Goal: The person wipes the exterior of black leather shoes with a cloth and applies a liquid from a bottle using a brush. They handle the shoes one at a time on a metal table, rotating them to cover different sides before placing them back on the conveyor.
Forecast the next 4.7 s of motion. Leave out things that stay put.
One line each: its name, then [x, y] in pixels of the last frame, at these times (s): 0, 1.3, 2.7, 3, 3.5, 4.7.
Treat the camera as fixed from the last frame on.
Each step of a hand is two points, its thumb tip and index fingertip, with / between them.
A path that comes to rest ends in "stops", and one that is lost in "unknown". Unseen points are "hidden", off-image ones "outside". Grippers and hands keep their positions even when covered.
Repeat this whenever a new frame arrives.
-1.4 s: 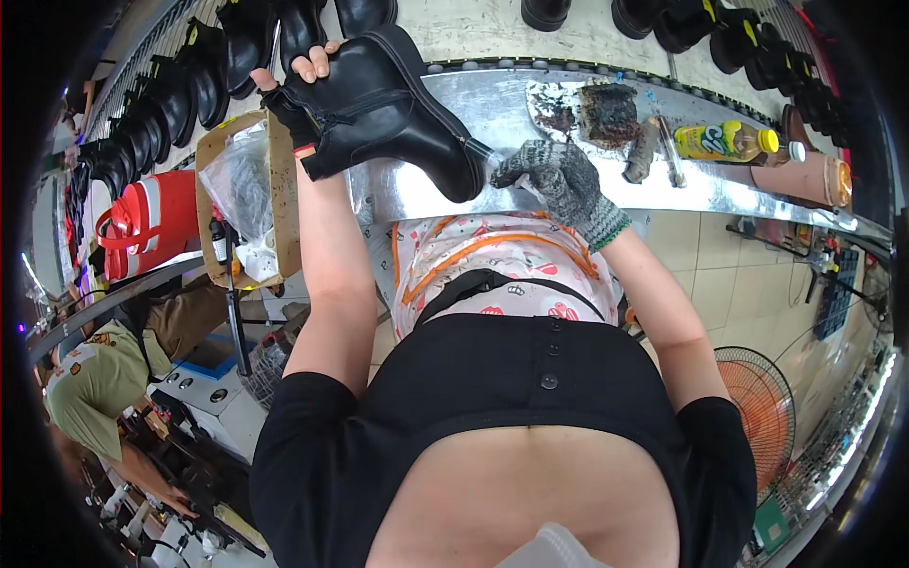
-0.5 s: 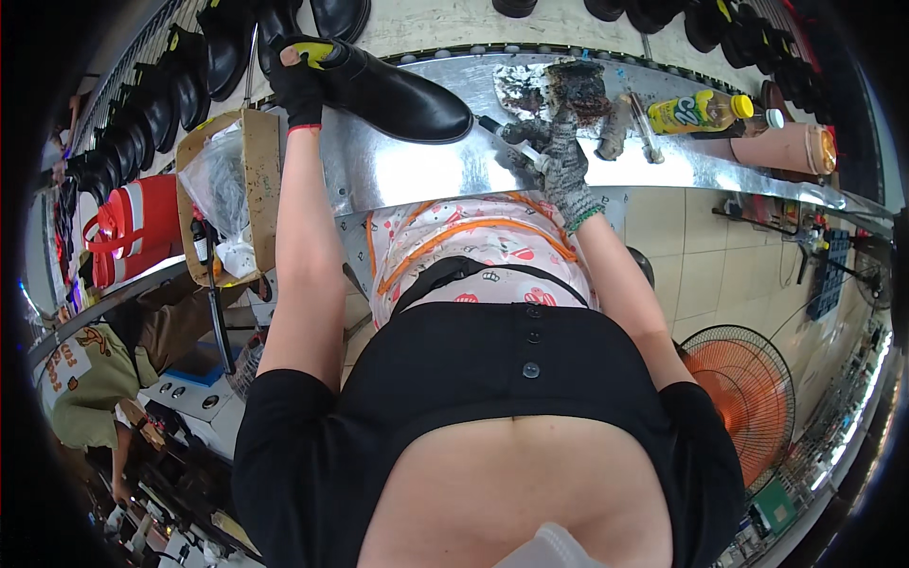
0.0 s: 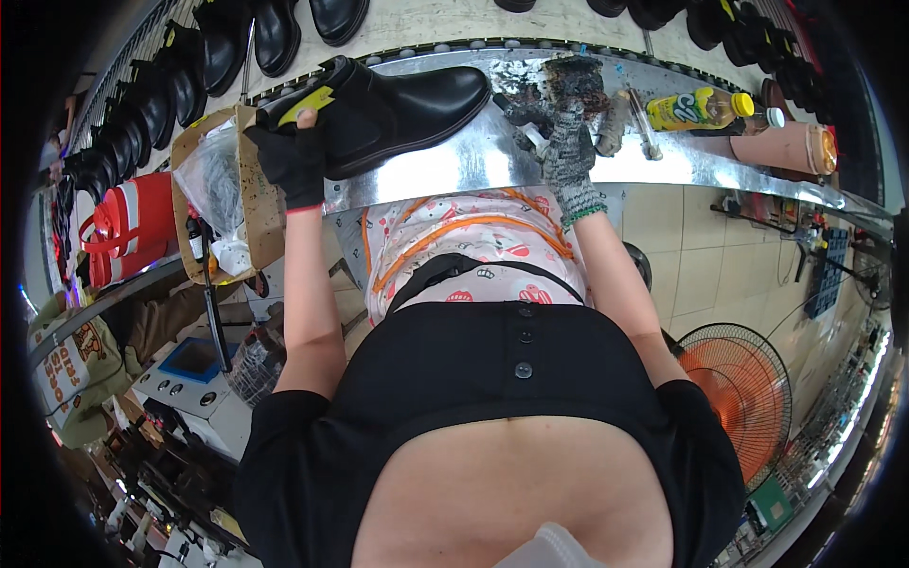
black leather ankle boot: [381, 114] [439, 135] [437, 51] [451, 33] outside outside
black leather ankle boot: [338, 17] [338, 17] [338, 17] [338, 17] [338, 17] outside
syringe-like applicator with black tip: [528, 131] [535, 182] [571, 163] [577, 146] [569, 146] [568, 155]
left hand: [311, 106]/[269, 113] [431, 193]/[427, 167] [356, 84]/[429, 76] [359, 71]/[432, 64] outside outside
right hand: [523, 128]/[528, 108] [541, 182]/[528, 168] [557, 172]/[583, 147] [553, 157]/[573, 139] [551, 152]/[565, 138] [549, 161]/[566, 138]

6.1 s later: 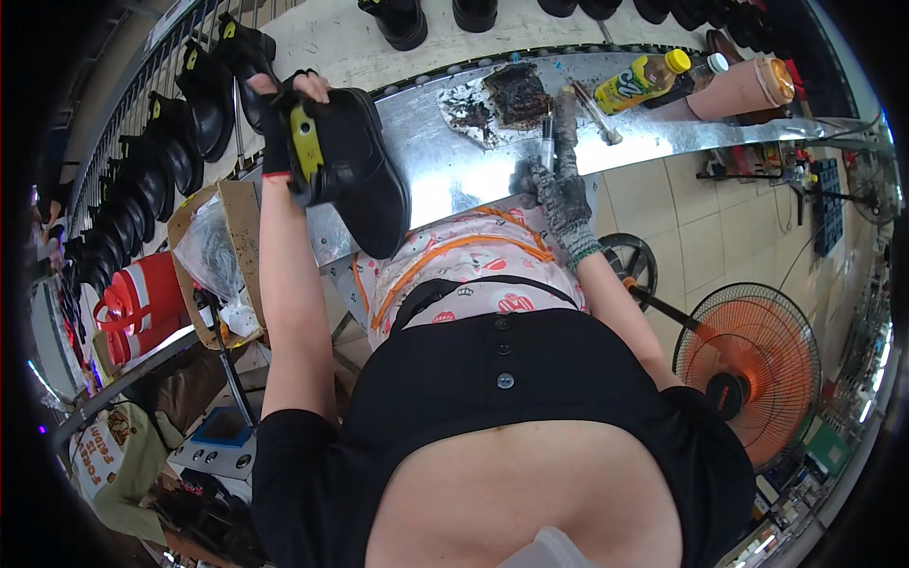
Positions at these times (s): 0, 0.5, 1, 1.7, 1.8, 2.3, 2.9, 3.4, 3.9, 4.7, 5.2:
black leather ankle boot: [352, 163] [354, 175] [331, 142] [344, 148] [345, 147] [341, 141] [301, 130] [306, 134] [318, 131] [322, 136] [320, 150]
syringe-like applicator with black tip: [547, 145] [543, 150] [560, 142] [480, 104] [481, 105] [468, 96] [398, 118] [425, 141] [445, 149] [466, 142] [484, 126]
left hand: [246, 96]/[306, 108] [248, 99]/[308, 107] [190, 193]/[303, 153] [222, 206]/[348, 171] [222, 205]/[347, 170] [216, 190]/[338, 158] [185, 142]/[249, 127] [188, 138]/[236, 119] [188, 135]/[243, 110] [247, 113]/[241, 115] [302, 143]/[257, 153]
right hand: [534, 172]/[549, 147] [535, 175]/[534, 164] [555, 165]/[564, 151] [509, 198]/[494, 136] [511, 196]/[493, 133] [514, 160]/[483, 129] [419, 131]/[405, 135] [437, 134]/[425, 149] [449, 142]/[438, 154] [496, 105]/[469, 127] [482, 122]/[487, 93]

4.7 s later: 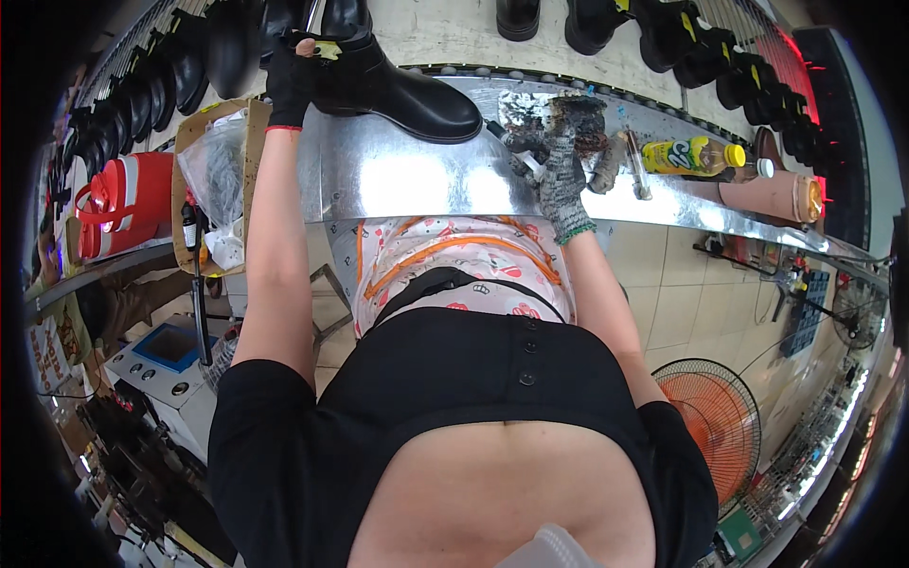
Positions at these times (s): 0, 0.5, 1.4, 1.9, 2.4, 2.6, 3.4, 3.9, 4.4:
black leather ankle boot: [389, 91] [404, 107] [440, 144] [445, 151] [452, 153] [457, 147] [409, 134] [383, 119] [378, 149]
syringe-like applicator with black tip: [517, 149] [537, 140] [507, 144] [521, 180] [533, 221] [535, 220] [596, 210] [573, 187] [576, 186]
left hand: [311, 36]/[301, 35] [362, 89]/[310, 80] [413, 192]/[372, 158] [416, 220]/[395, 179] [434, 221]/[407, 178] [442, 206]/[412, 168] [335, 154]/[352, 148] [267, 96]/[275, 103] [290, 167]/[287, 145]
right hand: [560, 127]/[523, 136] [537, 136]/[552, 111] [518, 159]/[503, 154] [543, 173]/[523, 170] [539, 231]/[529, 214] [556, 245]/[541, 237] [631, 206]/[598, 191] [554, 200]/[560, 185] [554, 198]/[560, 183]

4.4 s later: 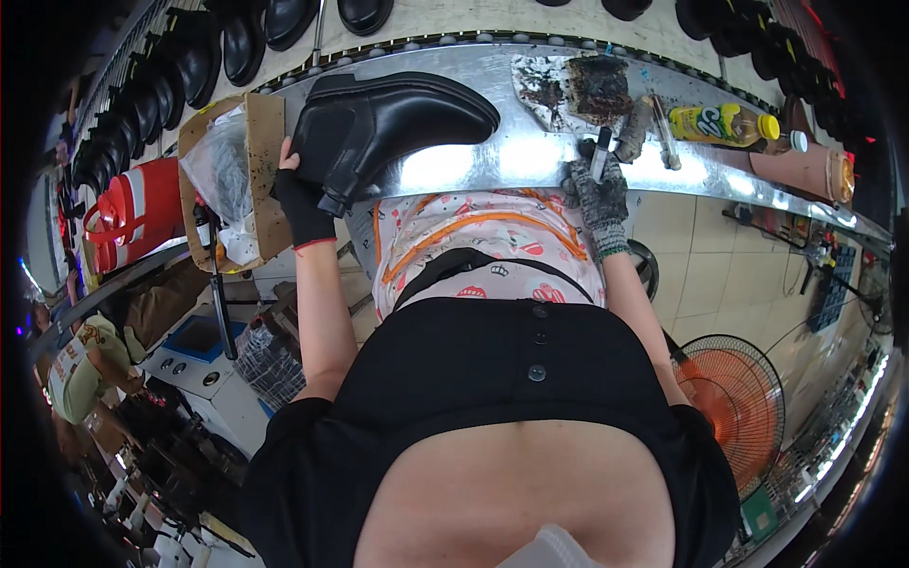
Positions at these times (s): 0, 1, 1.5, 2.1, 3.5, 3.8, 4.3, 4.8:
black leather ankle boot: [386, 128] [389, 106] [402, 66] outside outside stops
black leather ankle boot: [365, 14] [365, 14] [365, 14] [365, 14] [365, 14] outside outside [391, 85]
left hand: [296, 156]/[292, 133] [342, 137]/[301, 102] [370, 59]/[353, 49] outside outside outside [385, 19]/[352, 3] [427, 157]/[371, 117]

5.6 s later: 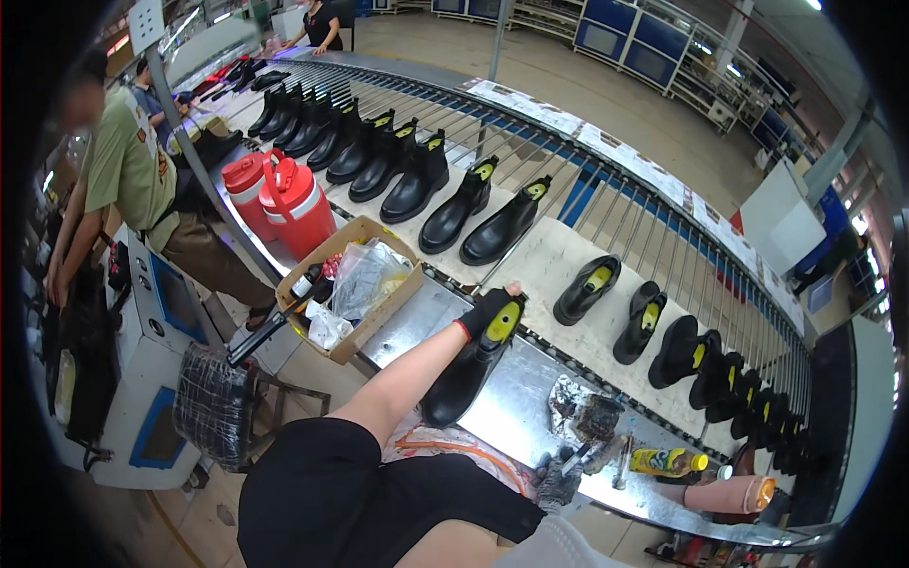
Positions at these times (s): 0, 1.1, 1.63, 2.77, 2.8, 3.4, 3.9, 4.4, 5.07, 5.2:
black leather ankle boot: [469, 362] [517, 362] [584, 403] [576, 404] [576, 403] [558, 375] [530, 359] [519, 360] [504, 356] [513, 358]
syringe-like applicator with black tip: [572, 461] hidden [601, 418] [574, 398] [573, 397] [535, 384] [517, 388] [518, 412] [540, 424] [545, 425]
left hand: [515, 284]/[518, 310] [489, 290]/[496, 349] [508, 294]/[505, 362] [502, 291]/[498, 357] [502, 290]/[499, 356] [472, 250]/[503, 288] [454, 247]/[472, 286] [449, 239]/[466, 283] [461, 242]/[470, 242] [475, 253]/[478, 247]
right hand: [553, 460]/[560, 456] [572, 469]/[587, 458] [587, 457]/[590, 441] [558, 440]/[563, 419] [559, 439]/[562, 419] [525, 412]/[521, 396] [518, 411]/[510, 402] [523, 430]/[523, 424] [571, 421]/[544, 422] [584, 423]/[550, 422]

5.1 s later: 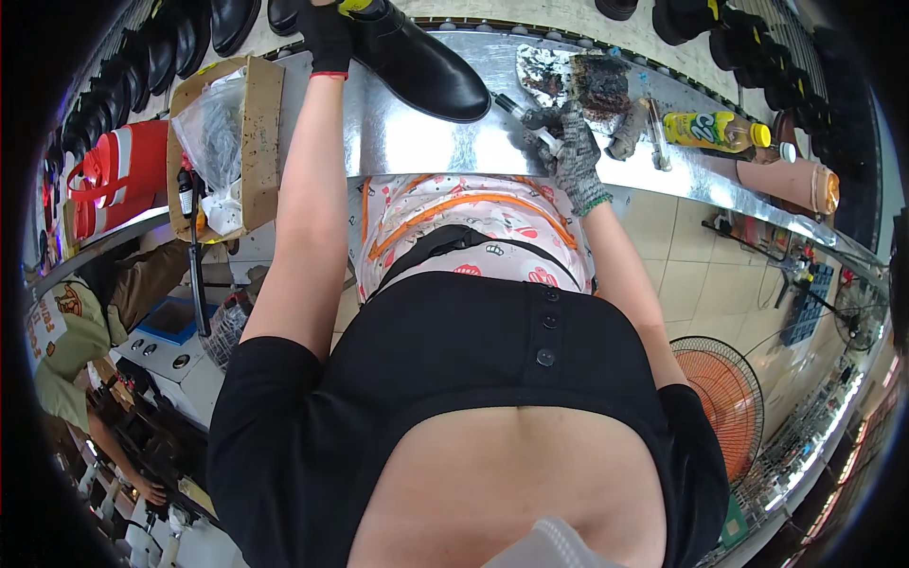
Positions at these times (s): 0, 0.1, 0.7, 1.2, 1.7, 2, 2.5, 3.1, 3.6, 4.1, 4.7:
black leather ankle boot: [412, 64] [417, 59] [416, 76] [442, 107] [461, 119] [465, 117] [481, 108] [488, 89] outside outside outside
syringe-like applicator with black tip: [528, 122] [536, 120] [559, 117] [555, 124] [539, 143] [545, 158] [574, 186] [589, 188] [587, 149] stops
left hand: outside outside [341, 39]/[293, 41] [407, 131]/[351, 99] [438, 167]/[415, 123] [449, 171]/[433, 134] [465, 148]/[462, 127] [445, 105]/[462, 103] outside outside outside
right hand: [567, 103]/[532, 117] [586, 100]/[540, 113] [555, 107]/[587, 85] [564, 111]/[569, 91] [564, 141]/[538, 138] [558, 169]/[547, 152] [597, 200]/[572, 199] [607, 223]/[589, 212] [570, 157]/[581, 142] [564, 155]/[572, 143] [564, 155]/[571, 145]

